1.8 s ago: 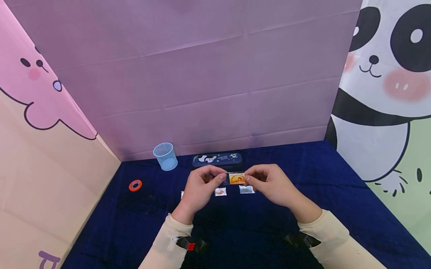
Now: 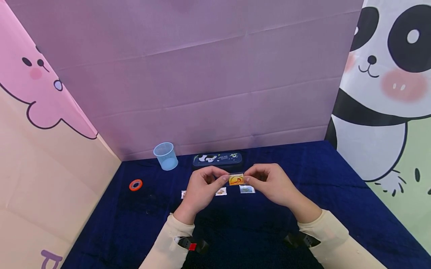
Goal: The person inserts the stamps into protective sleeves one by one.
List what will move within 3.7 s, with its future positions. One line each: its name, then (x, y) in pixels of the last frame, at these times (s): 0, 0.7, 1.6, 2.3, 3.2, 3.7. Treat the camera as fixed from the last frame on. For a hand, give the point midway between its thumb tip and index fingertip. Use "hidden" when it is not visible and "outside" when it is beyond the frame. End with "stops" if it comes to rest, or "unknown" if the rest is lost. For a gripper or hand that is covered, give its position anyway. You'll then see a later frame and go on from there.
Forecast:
orange stamp in clear sleeve: (236, 180) (237, 180) (242, 176) (251, 178) (264, 180) (267, 183)
left hand: (236, 174) (236, 175) (241, 172) (250, 173) (263, 177) (267, 179)
right hand: (251, 177) (252, 176) (257, 171) (268, 162) (284, 158) (288, 163)

